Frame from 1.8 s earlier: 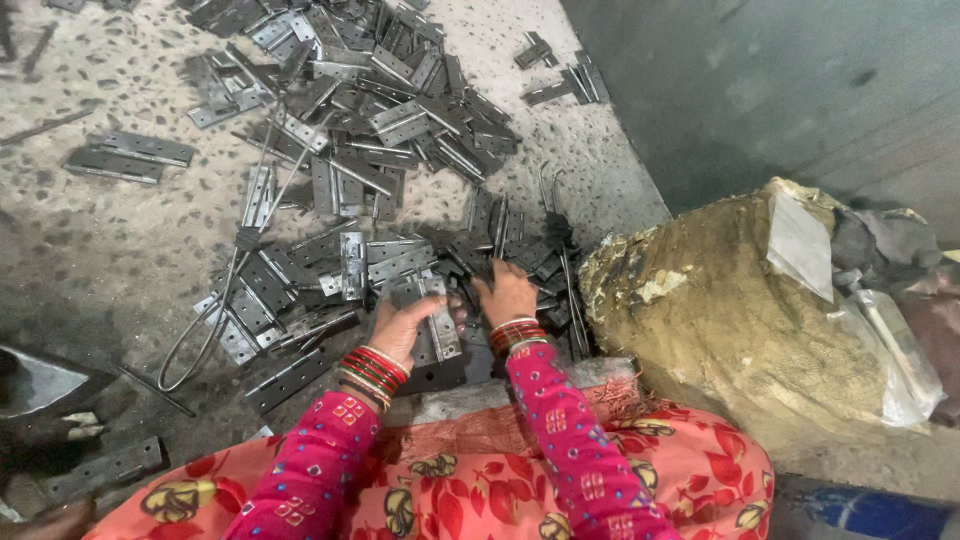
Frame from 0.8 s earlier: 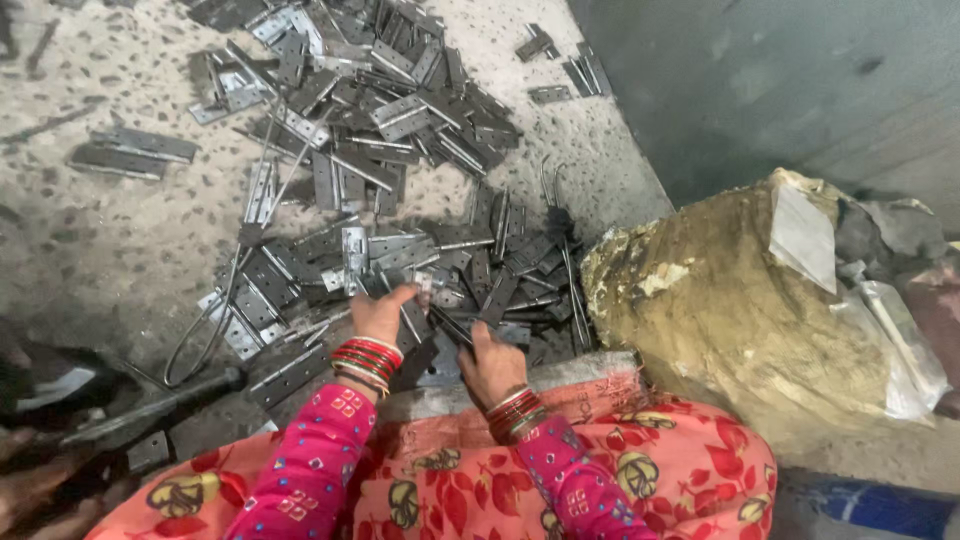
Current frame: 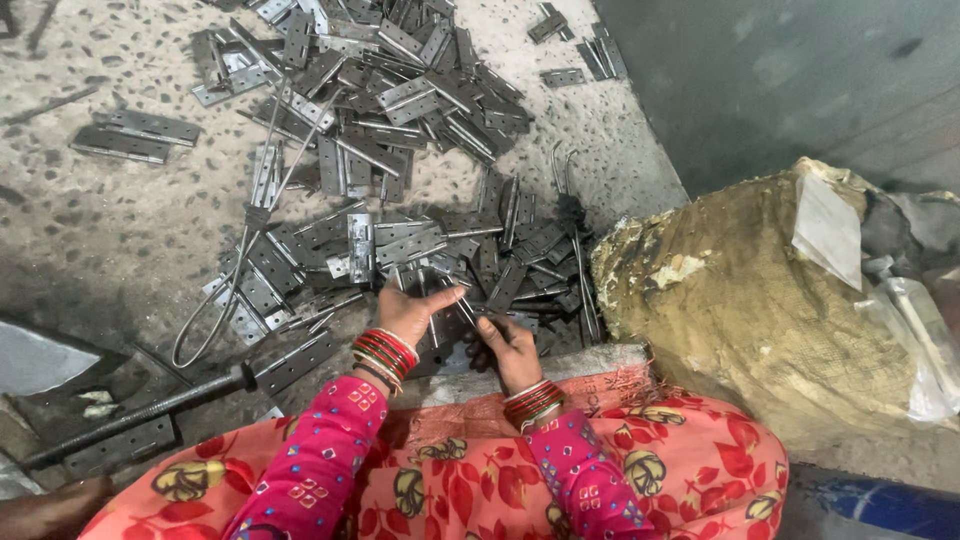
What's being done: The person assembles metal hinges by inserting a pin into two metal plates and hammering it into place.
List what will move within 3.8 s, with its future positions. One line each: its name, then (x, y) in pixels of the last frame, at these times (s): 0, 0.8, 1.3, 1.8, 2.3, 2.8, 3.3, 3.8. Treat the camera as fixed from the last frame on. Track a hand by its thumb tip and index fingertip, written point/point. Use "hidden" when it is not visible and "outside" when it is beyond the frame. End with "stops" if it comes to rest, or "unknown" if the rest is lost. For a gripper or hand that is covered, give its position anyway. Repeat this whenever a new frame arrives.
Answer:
stack of metal hinges: (418, 303) (386, 290) (398, 296) (380, 288) (401, 294) (427, 316) (356, 272) (343, 270)
metal hinge: (462, 305) (467, 261) (440, 254) stops
metal hinge: hidden hidden (512, 285) (474, 306) (463, 323) (478, 324) (487, 321) (428, 339)
left hand: (459, 292)/(437, 268) (397, 256)/(389, 258) (407, 270)/(406, 273) (383, 259)/(379, 257) (419, 274)/(415, 274) (459, 300)/(453, 293) (372, 242)/(368, 241) (364, 246)/(352, 241)
right hand: (483, 322)/(474, 327) (498, 272)/(492, 275) (498, 300)/(525, 295) (490, 330)/(499, 306) (472, 347)/(485, 333) (480, 337)/(484, 323) (470, 341)/(483, 336) (447, 361)/(458, 347)

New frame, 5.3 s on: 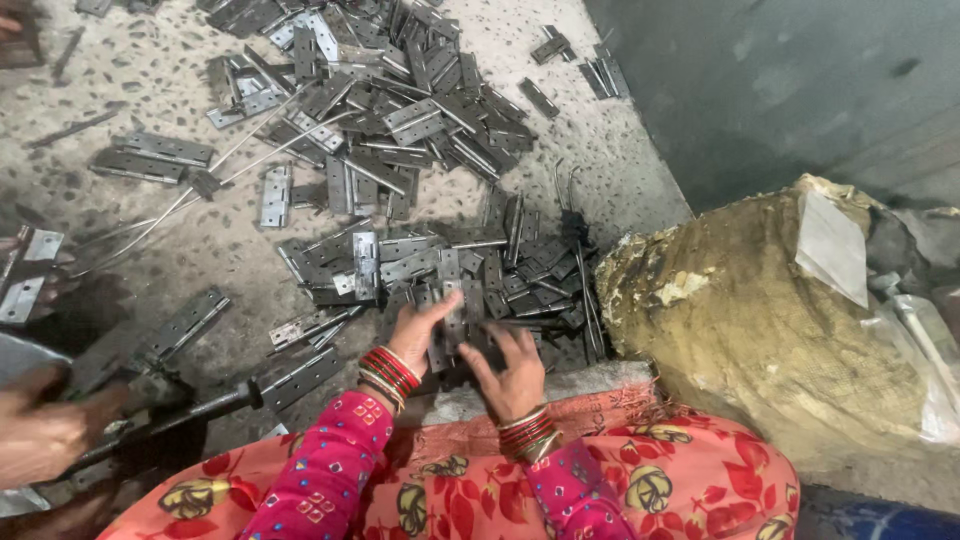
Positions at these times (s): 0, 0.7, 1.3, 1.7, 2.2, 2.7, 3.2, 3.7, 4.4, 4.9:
stack of metal hinges: (446, 330) (435, 330) (437, 332) (448, 342) (452, 336) (439, 336) (433, 340) (424, 332) (430, 333) (432, 334)
metal hinge: hidden hidden hidden hidden hidden hidden hidden (531, 289) (502, 322) (509, 322)
left hand: (452, 294)/(449, 301) (449, 300)/(448, 300) (451, 304)/(451, 305) (474, 315)/(462, 303) (443, 292)/(460, 299) (443, 306)/(443, 305) (442, 303)/(449, 307) (430, 301)/(428, 300) (441, 305)/(443, 305) (445, 300)/(431, 289)
right hand: (471, 351)/(491, 328) (508, 346)/(521, 319) (511, 334)/(516, 327) (499, 336)/(500, 326) (496, 335)/(501, 318) (539, 322)/(539, 306) (485, 314)/(500, 308) (543, 322)/(550, 308) (501, 341)/(517, 331) (516, 337)/(530, 331)

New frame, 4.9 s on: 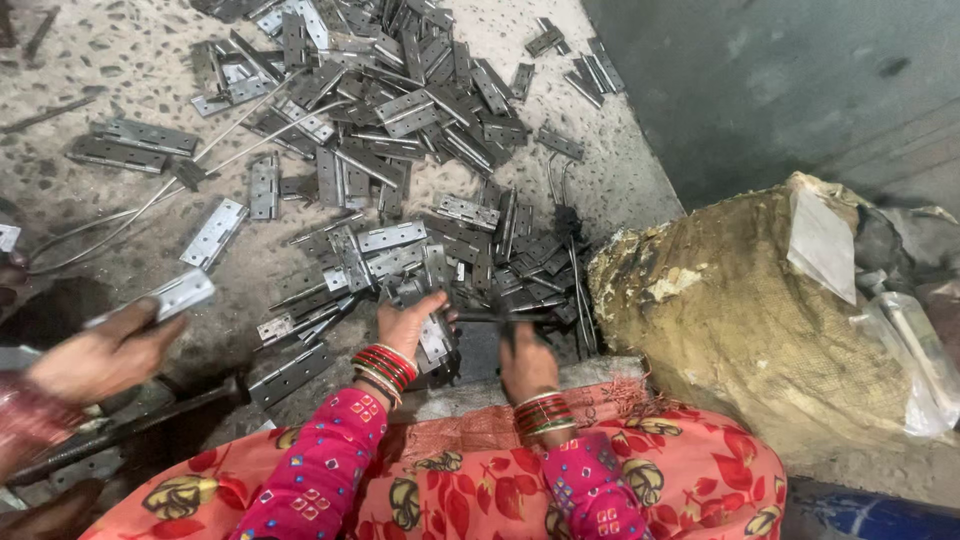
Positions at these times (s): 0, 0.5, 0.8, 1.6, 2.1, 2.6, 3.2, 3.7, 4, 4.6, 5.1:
stack of metal hinges: (427, 330) (440, 333) (439, 339) (441, 341) (441, 334) (436, 339) (470, 335) (470, 333) (481, 342) (481, 347) (483, 339)
steel hammering rod: (507, 316) (507, 316) (507, 316) (507, 316) (507, 316) (509, 342) (688, 281) (501, 357) hidden hidden (669, 364)
metal hinge: (504, 320) (482, 325) (473, 326) hidden hidden hidden hidden hidden hidden hidden hidden
left hand: (441, 296)/(427, 285) (458, 307)/(447, 299) (458, 307)/(430, 300) (451, 306)/(450, 308) (451, 299)/(404, 297) (450, 313)/(436, 302) (491, 347)/(470, 314) (487, 353)/(472, 320) (496, 358)/(485, 327) stops
right hand: (511, 334)/(526, 328) (493, 351)/(510, 332) (486, 340)/(501, 334) (478, 340)/(486, 323) (543, 330)/(549, 313) (531, 349)/(540, 334) (640, 336)/(626, 339) (531, 373)/(535, 367) (661, 432)/(638, 407) (629, 395)/(620, 376) (616, 389)/(603, 386)

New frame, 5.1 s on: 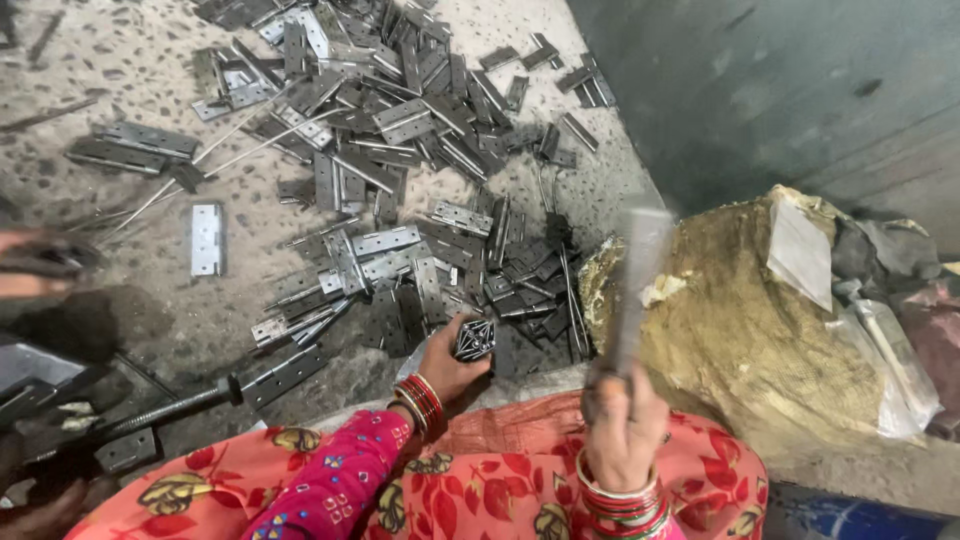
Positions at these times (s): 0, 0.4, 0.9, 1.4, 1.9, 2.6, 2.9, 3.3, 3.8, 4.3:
steel hammering rod: (633, 307) (498, 336) (515, 337) (509, 338) (493, 343) (504, 352) (573, 328) (603, 314) (516, 341) (528, 340)
left hand: (490, 361)/(483, 331) (490, 371)/(478, 324) (486, 365)/(472, 314) (489, 361)/(479, 316) (490, 363)/(480, 318) (491, 362)/(482, 314) (491, 360)/(485, 316) (491, 358)/(479, 313) (490, 364)/(474, 313) (491, 362)/(487, 318)
right hand: (603, 384)/(591, 381) (526, 388)/(536, 407) (529, 382)/(524, 413) (526, 385)/(521, 403) (524, 393)/(518, 403) (533, 386)/(526, 422) (562, 389)/(544, 407) (621, 380)/(604, 419) (556, 399)/(542, 437) (556, 384)/(551, 421)

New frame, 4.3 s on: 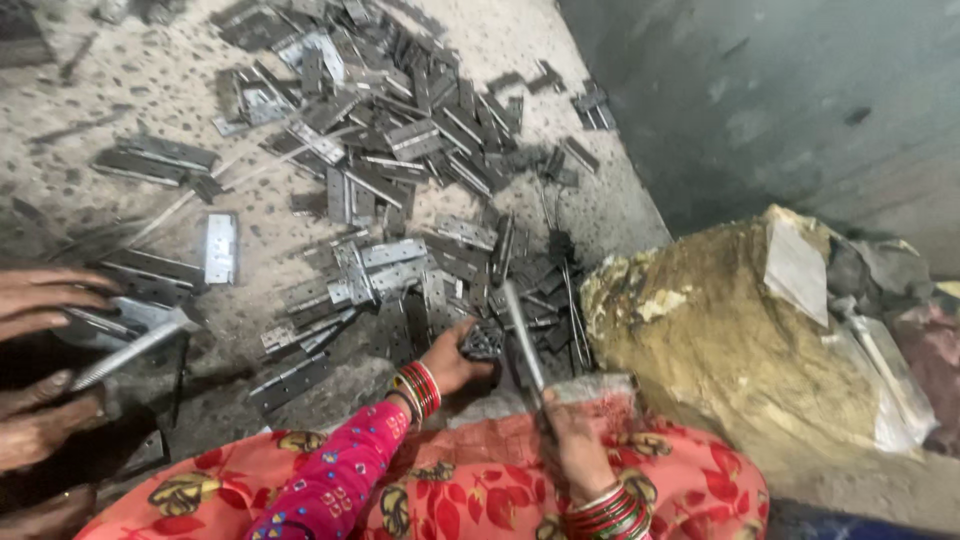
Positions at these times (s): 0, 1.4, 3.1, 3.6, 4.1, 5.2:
stack of metal hinges: (482, 342) (482, 349) (427, 393) (879, 348) hidden hidden
steel hammering rod: (526, 348) (567, 325) (380, 390) stops
right hand: (553, 394)/(547, 430) (567, 393)/(555, 418) (465, 436)/(444, 414) (509, 329)/(491, 313) (513, 328)/(515, 321) (522, 341)/(544, 330)

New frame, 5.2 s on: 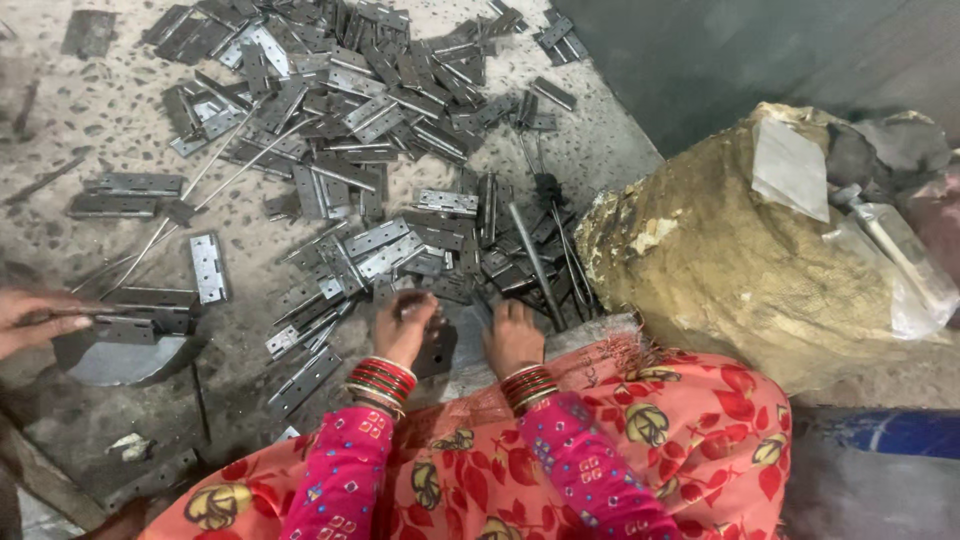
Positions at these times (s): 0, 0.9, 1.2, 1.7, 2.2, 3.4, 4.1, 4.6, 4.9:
steel hammering rod: (535, 266) (535, 266) (519, 257) (575, 183) (466, 311) (523, 306) (527, 327) (497, 299) (507, 296)
metal hinge: (480, 310) (447, 315) (456, 305) (462, 320) (452, 316) (467, 330) (463, 332) (467, 320) (458, 321)
left hand: (430, 301)/(427, 298) (452, 318)/(441, 310) (453, 326)/(440, 299) (447, 333)/(439, 314) (442, 330)/(440, 322) (446, 334)/(444, 327) (446, 338)/(442, 330) (457, 340)/(442, 305) (454, 336)/(436, 302)
right hand: (487, 309)/(507, 294) (479, 320)/(490, 310) (527, 302)/(547, 295) (571, 282)/(572, 292) (476, 357)/(492, 369) (483, 357)/(499, 365) (493, 378)/(487, 391) (489, 372)/(494, 378) (510, 349)/(512, 363)

